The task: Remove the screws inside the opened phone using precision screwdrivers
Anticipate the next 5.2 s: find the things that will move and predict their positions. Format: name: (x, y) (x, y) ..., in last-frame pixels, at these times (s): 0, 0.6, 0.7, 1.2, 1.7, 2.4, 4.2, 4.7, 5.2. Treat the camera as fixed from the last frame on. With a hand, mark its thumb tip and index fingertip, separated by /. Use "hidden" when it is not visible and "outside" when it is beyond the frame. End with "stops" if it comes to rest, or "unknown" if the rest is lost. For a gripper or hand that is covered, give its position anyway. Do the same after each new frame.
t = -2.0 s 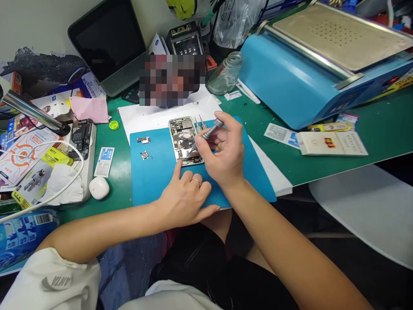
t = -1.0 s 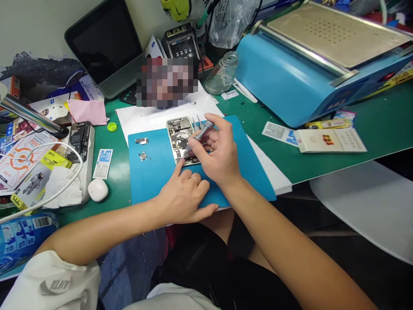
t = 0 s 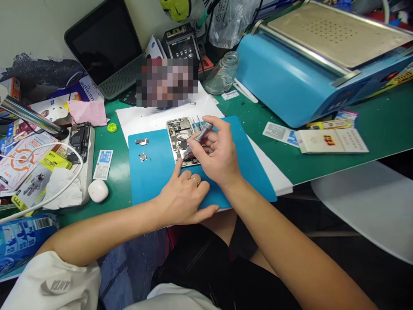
silver precision screwdriver: (200, 136) (201, 135) (202, 135) (206, 134) (210, 132) (225, 133) (212, 131) stops
left hand: (220, 208)/(200, 193) (220, 208)/(200, 193) (220, 209)/(200, 193) (219, 209)/(199, 194) (220, 209)/(200, 193) (217, 209)/(197, 193) (220, 225)/(194, 203) (212, 218)/(190, 199) (213, 212)/(192, 193)
right hand: (191, 143)/(199, 120) (192, 142)/(202, 118) (192, 141)/(202, 118) (195, 140)/(206, 116) (198, 138)/(213, 114) (213, 132)/(217, 124) unknown

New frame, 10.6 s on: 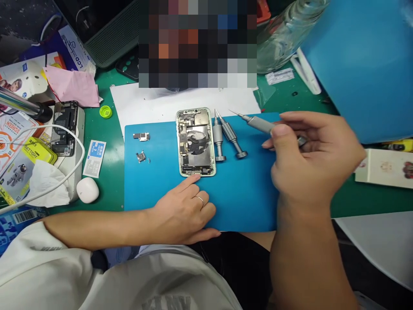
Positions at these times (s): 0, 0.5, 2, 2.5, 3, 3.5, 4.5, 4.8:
silver precision screwdriver: (265, 127) (272, 124) (268, 128) (271, 125) (275, 121) (270, 127) (256, 128) (263, 127)
left hand: (224, 237)/(202, 215) (228, 234)/(201, 215) (204, 194)/(203, 139) (202, 183)/(204, 155) (201, 183)/(205, 174) (206, 188)/(213, 186) (209, 187)/(218, 192) (209, 187)/(218, 192)
right hand: (274, 126)/(277, 115) (285, 123)/(288, 111) (284, 123)/(281, 115) (295, 117)/(285, 112) (290, 118)/(290, 110) (286, 124)/(281, 116) (259, 141)/(264, 118) (270, 140)/(278, 118)

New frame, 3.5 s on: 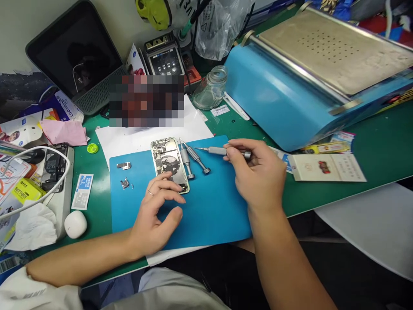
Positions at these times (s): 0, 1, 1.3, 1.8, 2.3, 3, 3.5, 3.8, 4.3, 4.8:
silver precision screwdriver: (220, 152) (208, 158) (211, 157) (226, 149) (235, 149) (236, 143) (273, 133) (257, 137) (212, 151) (205, 159)
left hand: (181, 208)/(184, 205) (182, 206)/(189, 209) (183, 206)/(189, 210) (194, 233)/(206, 228) (200, 240)/(209, 236) (204, 254)/(210, 242) (203, 251)/(218, 226) (203, 250)/(216, 223) (205, 252)/(215, 226) (198, 231)/(198, 217)
right hand: (229, 149)/(225, 143) (216, 163)/(212, 147) (222, 162)/(219, 147) (233, 154)/(239, 148) (243, 148)/(259, 139) (253, 141)/(269, 140) (304, 137)/(314, 137) (281, 138)/(296, 140) (217, 158)/(223, 160) (209, 166)/(210, 171)

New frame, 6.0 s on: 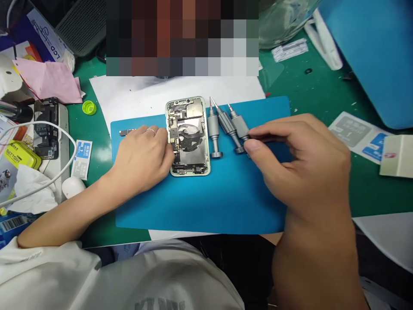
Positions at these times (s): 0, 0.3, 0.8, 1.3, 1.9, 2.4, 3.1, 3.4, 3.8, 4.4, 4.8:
opened phone chassis: (188, 136) (188, 136) (190, 135) (192, 134) (197, 128) (202, 82) (230, 102) (233, 100) (234, 107) (115, 65) (175, 113)
dark gray precision screwdriver: (227, 125) (227, 125) (224, 123) (227, 121) (235, 120) (235, 120) (235, 120) (235, 120) (235, 120) (235, 120) (234, 123)
silver precision screwdriver: (214, 127) (214, 127) (214, 126) (218, 126) (224, 127) stops
left hand: (166, 144)/(160, 150) (166, 144)/(161, 150) (168, 143)/(163, 152) (174, 153)/(168, 143) (190, 144)/(194, 121) (210, 162)/(195, 120) (211, 187)/(213, 138) (214, 182)/(211, 138) (213, 177)/(209, 144) (155, 123)/(134, 94) (180, 141)/(176, 120)
right hand: (247, 141)/(243, 139) (220, 164)/(228, 144) (205, 172)/(211, 137) (208, 169)/(207, 149) (206, 169)/(209, 147) (243, 168)/(237, 125) (229, 165)/(232, 137) (227, 167)/(232, 138) (222, 169)/(229, 146) (234, 146)/(246, 123) (235, 142)/(229, 123)

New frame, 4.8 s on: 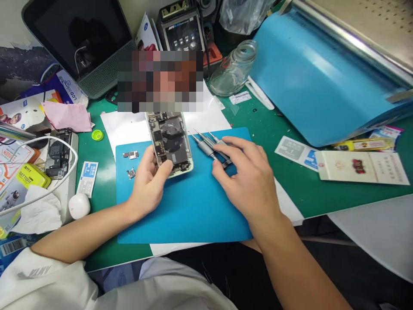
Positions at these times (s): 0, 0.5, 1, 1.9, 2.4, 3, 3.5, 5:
opened phone chassis: (170, 139) (182, 152) (183, 157) stops
silver precision screwdriver: (223, 146) (224, 147) (223, 150) (216, 154) stops
left hand: (175, 159)/(171, 145) (186, 180)/(169, 140) (197, 190)/(173, 143) (207, 233)/(219, 207) (206, 254)/(225, 214) (208, 254)/(225, 214) (205, 253)/(225, 216) (206, 251)/(225, 217)
right hand: (218, 160)/(211, 146) (218, 159)/(215, 148) (214, 159)/(213, 148) (209, 165)/(210, 152) (213, 164)/(213, 150) (219, 161)/(213, 153) (206, 169)/(205, 158) (204, 175)/(199, 156)

